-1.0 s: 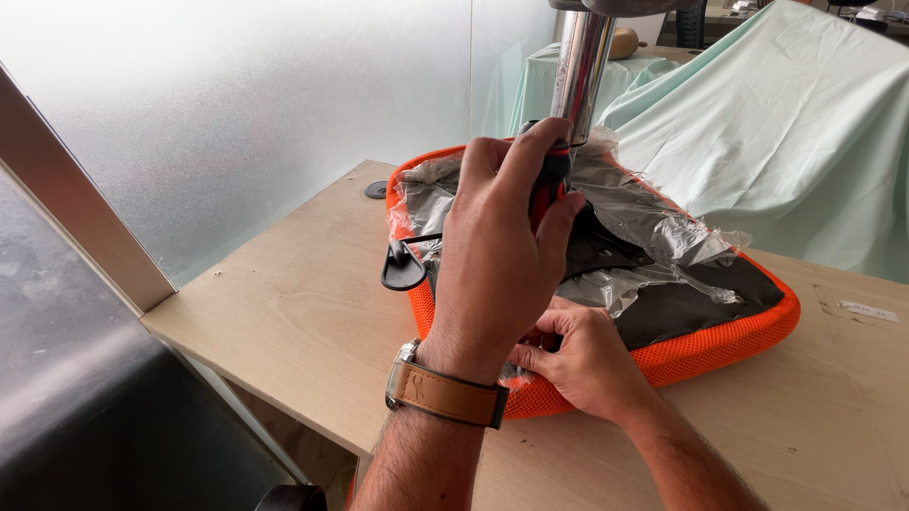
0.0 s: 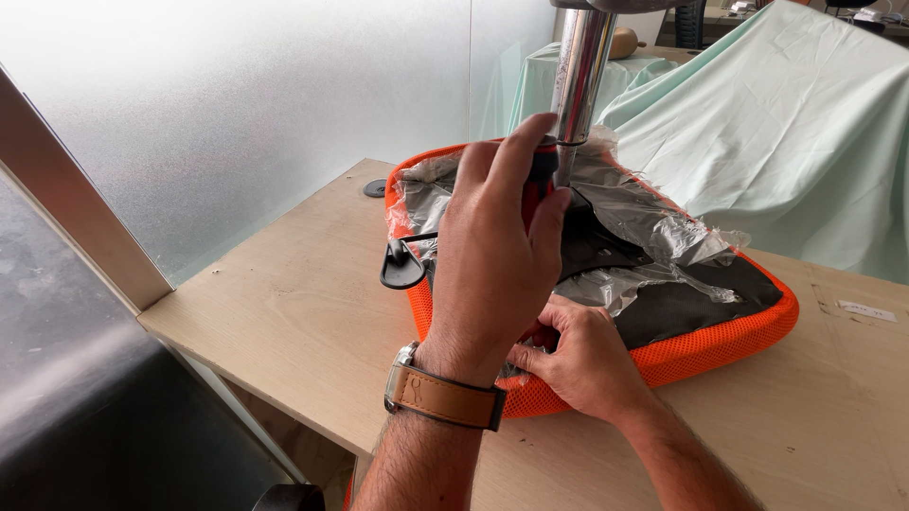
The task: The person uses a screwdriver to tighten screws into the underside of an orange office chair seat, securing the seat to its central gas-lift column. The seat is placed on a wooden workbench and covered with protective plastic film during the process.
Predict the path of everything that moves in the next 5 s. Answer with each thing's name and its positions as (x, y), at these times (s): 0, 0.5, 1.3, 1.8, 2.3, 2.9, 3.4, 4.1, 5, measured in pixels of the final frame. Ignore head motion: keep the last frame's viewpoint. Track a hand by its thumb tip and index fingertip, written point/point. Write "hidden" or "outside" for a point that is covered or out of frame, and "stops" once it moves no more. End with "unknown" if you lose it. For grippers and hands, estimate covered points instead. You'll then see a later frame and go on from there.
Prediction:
left hand: (569, 186)/(550, 108) (569, 188)/(544, 102) (570, 200)/(545, 128) (568, 206)/(545, 127) (574, 201)/(548, 121) (552, 199)/(542, 120) (564, 197)/(538, 118) (555, 222)/(560, 142) (552, 181)/(539, 102)

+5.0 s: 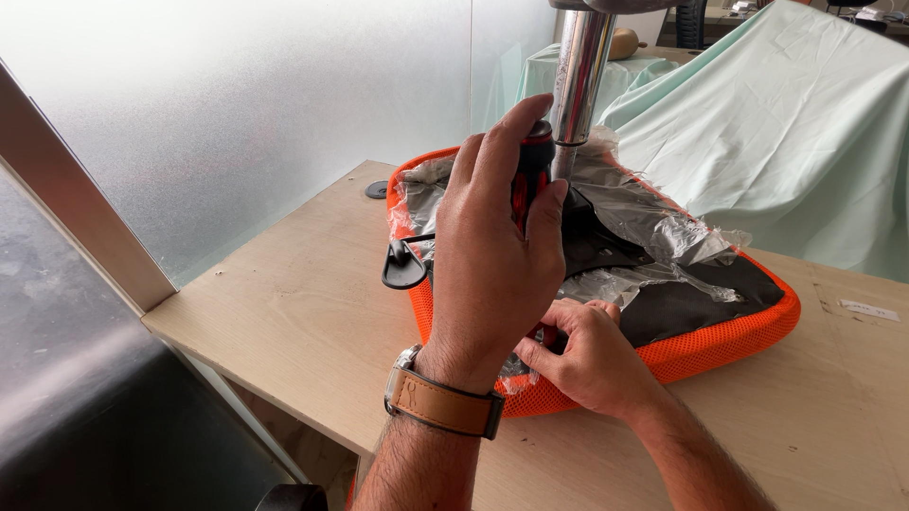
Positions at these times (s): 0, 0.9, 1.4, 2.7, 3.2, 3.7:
left hand: (552, 182)/(539, 104) (565, 194)/(556, 110) (567, 196)/(552, 117) (553, 191)/(543, 120) (553, 189)/(546, 120) (537, 187)/(526, 115)

